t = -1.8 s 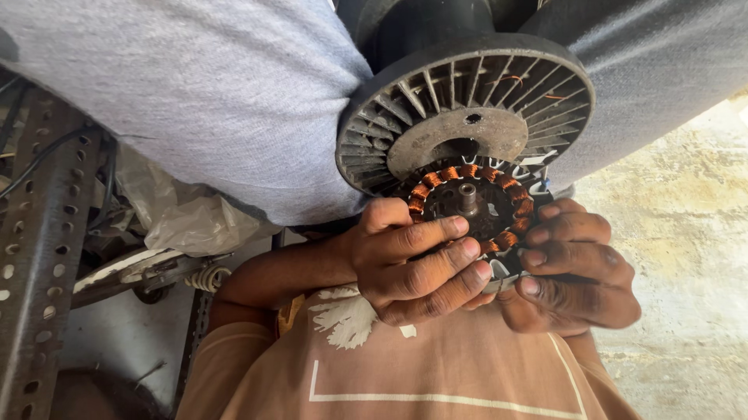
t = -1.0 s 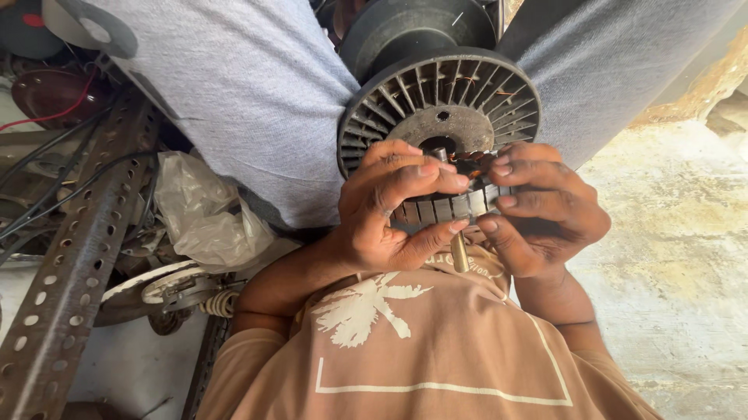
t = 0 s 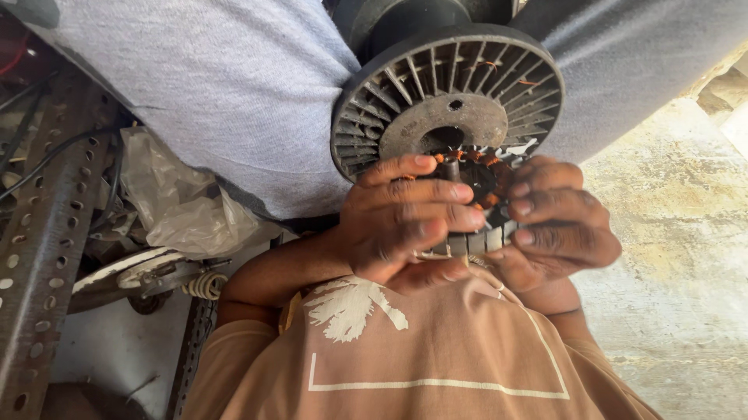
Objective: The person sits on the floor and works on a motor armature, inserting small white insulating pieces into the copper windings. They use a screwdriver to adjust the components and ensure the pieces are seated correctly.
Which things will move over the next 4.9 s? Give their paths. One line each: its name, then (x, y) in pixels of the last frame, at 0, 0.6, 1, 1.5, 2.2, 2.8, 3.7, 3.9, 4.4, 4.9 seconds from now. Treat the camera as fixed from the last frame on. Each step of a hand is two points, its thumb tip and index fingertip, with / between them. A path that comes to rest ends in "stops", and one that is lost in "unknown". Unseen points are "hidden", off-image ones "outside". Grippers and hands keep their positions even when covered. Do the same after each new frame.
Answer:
motor armature with copper windings: (458, 208) (476, 247) (482, 264) (479, 254) (478, 258) (462, 219) (493, 252) (491, 247) (487, 244) (504, 276)
left hand: (468, 274)/(451, 212) (470, 282)/(457, 220) (480, 300)/(466, 265) (484, 301)/(479, 277) (478, 323)/(478, 297) (463, 303)/(444, 271) (482, 297)/(471, 275) (480, 289)/(469, 261) (472, 279)/(449, 249) (461, 345)/(464, 283)
right hand: (488, 253)/(520, 241) (502, 267)/(533, 251) (487, 284)/(515, 299) (487, 268)/(509, 281) (488, 273)/(499, 282) (472, 264)/(498, 274) (484, 273)/(500, 299) (496, 273)/(501, 301) (505, 282)/(503, 304) (464, 325)/(512, 319)

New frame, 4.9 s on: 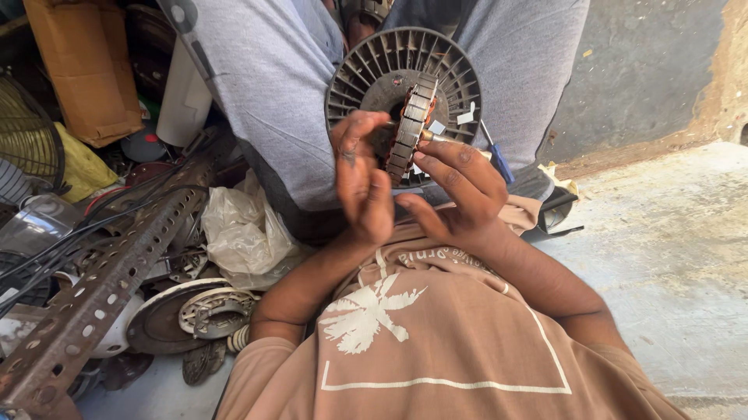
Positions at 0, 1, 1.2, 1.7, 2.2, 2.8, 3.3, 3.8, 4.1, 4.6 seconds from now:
motor armature with copper windings: (411, 131) (401, 123) (400, 124) (402, 117) (402, 117) (402, 117) (402, 117) (402, 117) (402, 117) (412, 108)
small white insulating piece: hidden hidden hidden hidden (410, 191) (424, 222) (417, 226) (415, 231) (407, 221) (419, 115)
left hand: (381, 167)/(369, 112) (367, 142)/(370, 124) (360, 144)/(363, 112) (339, 161)/(326, 136) (412, 196)/(410, 194) (422, 224)/(413, 223) (414, 228)/(406, 232) (410, 233)/(400, 235) (410, 226)/(398, 230) (380, 107)/(392, 73)
right hand: (401, 189)/(424, 156) (434, 112)/(429, 86) (455, 111)/(451, 88) (437, 137)/(440, 123) (425, 202)/(427, 198) (430, 223)/(442, 219) (429, 227)/(437, 230) (423, 227)/(425, 235) (408, 241)/(405, 220) (414, 118)/(432, 119)

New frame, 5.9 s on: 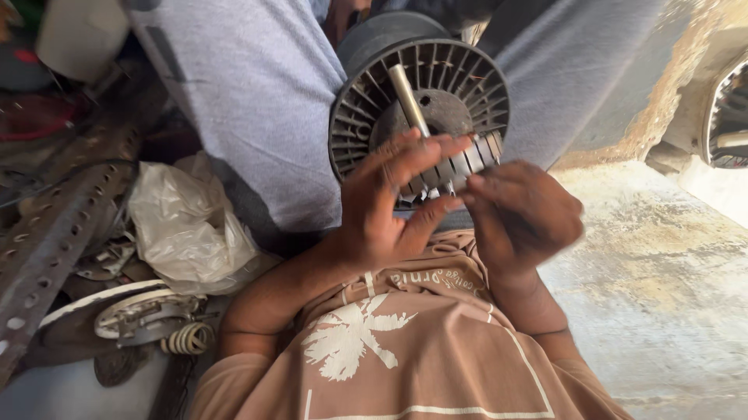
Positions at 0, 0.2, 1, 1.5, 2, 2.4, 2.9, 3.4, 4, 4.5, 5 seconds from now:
motor armature with copper windings: (438, 166) (429, 165) (419, 159) (421, 202) (458, 247) (458, 247) (458, 247) (458, 247) (458, 247) (458, 247) (465, 216)
small white insulating piece: hidden hidden hidden hidden hidden (453, 252) (450, 277) (435, 274) (419, 305) (461, 250) hidden
left hand: (459, 200)/(433, 145) (445, 203)/(415, 144) (439, 208)/(405, 132) (407, 240)/(333, 192) (406, 257)/(395, 240) (440, 241)/(445, 233) (451, 296)/(441, 287) (428, 290)/(427, 296) (405, 287)/(402, 298) (424, 285)/(412, 281) (454, 226)/(474, 174)
right hand: (466, 177)/(474, 176) (451, 180)/(476, 181) (441, 179)/(476, 180) (471, 208)/(479, 197) (475, 206)/(485, 206) (460, 276)/(468, 280) (452, 270)/(458, 263) (444, 274)/(445, 278) (433, 328)/(431, 324) (457, 256)/(481, 259) (455, 221)/(483, 222)

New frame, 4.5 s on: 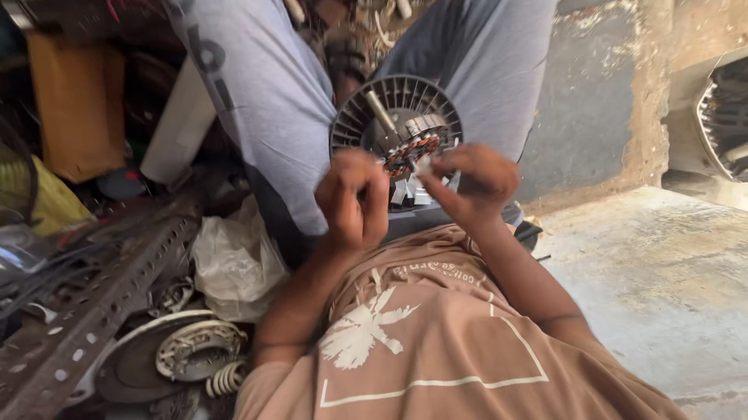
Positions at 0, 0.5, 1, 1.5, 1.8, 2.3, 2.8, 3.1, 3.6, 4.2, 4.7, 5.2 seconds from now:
motor armature with copper windings: (404, 145) (404, 111) (391, 110) (390, 120) (388, 126) (398, 136) (395, 137) (396, 138) (395, 136) (390, 136) (391, 137) (386, 127)
left hand: (385, 174)/(372, 165) (393, 114)/(403, 79) (412, 141)/(390, 81) (415, 155)/(397, 105) (412, 151)/(385, 101) (408, 147)/(383, 107) (398, 141)/(384, 115) (391, 144)/(388, 124) (391, 137)/(383, 116) (393, 144)/(377, 120) (391, 144)/(371, 121) (386, 148)/(371, 109)
right hand: (422, 174)/(438, 168) (409, 136)/(428, 129) (418, 137)/(419, 126) (412, 133)/(426, 117) (412, 148)/(430, 128) (424, 175)/(446, 152) (417, 174)/(437, 159) (421, 166)/(452, 141) (428, 165)/(451, 137) (416, 164)/(439, 136) (432, 166)/(441, 137) (413, 158)/(433, 130)

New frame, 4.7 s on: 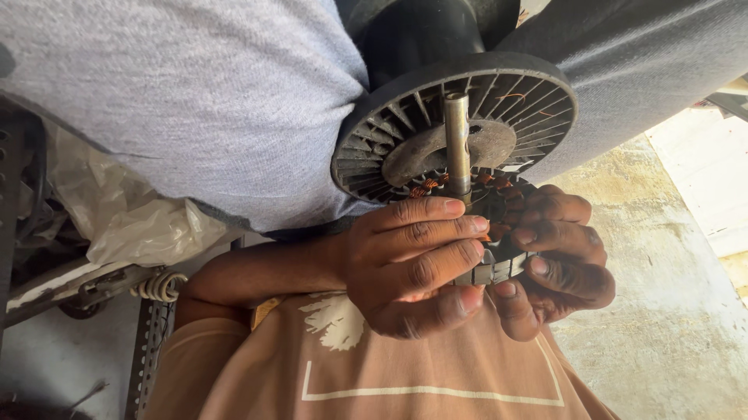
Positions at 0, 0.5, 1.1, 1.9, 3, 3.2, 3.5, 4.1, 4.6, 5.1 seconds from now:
motor armature with copper windings: (465, 226) (474, 244) (473, 238) (472, 225) (513, 265) (509, 269) (523, 290) (523, 276) (520, 269) (526, 289)
left hand: (473, 284)/(473, 292) (467, 299)/(481, 266) (467, 291)/(481, 259) (465, 286)/(482, 259) (497, 309)/(533, 280) (495, 320)/(535, 288) (506, 352)/(553, 323) (497, 336)/(533, 300) (493, 320)/(533, 298) (501, 328)/(544, 310)
right hand: (502, 282)/(541, 268) (488, 283)/(543, 274) (479, 284)/(545, 278) (489, 272)/(549, 275) (519, 317)/(555, 343) (517, 320)/(551, 344) (513, 341)/(545, 360) (514, 334)/(539, 342) (533, 331)/(553, 339) (555, 358)/(604, 391)

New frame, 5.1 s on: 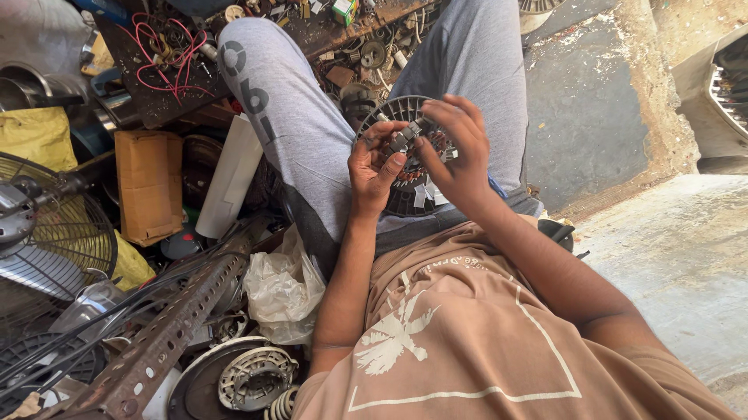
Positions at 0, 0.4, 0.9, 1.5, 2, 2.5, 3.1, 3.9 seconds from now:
motor armature with copper windings: (409, 142) (403, 147) (385, 162) (383, 164) (389, 160) (387, 160) (393, 158) (396, 135)
left hand: (401, 156)/(392, 125) (393, 156)/(395, 128) (372, 145)/(370, 126) (369, 149)/(370, 132) (379, 147)/(381, 127) (377, 139)/(376, 109) (365, 127)/(362, 115) (377, 191)/(372, 190)
right hand: (422, 140)/(427, 119) (413, 143)/(426, 117) (404, 151)/(414, 132) (394, 160)/(406, 146) (400, 161)/(414, 143) (397, 158)/(413, 144) (410, 154)/(418, 140) (471, 153)/(464, 154)

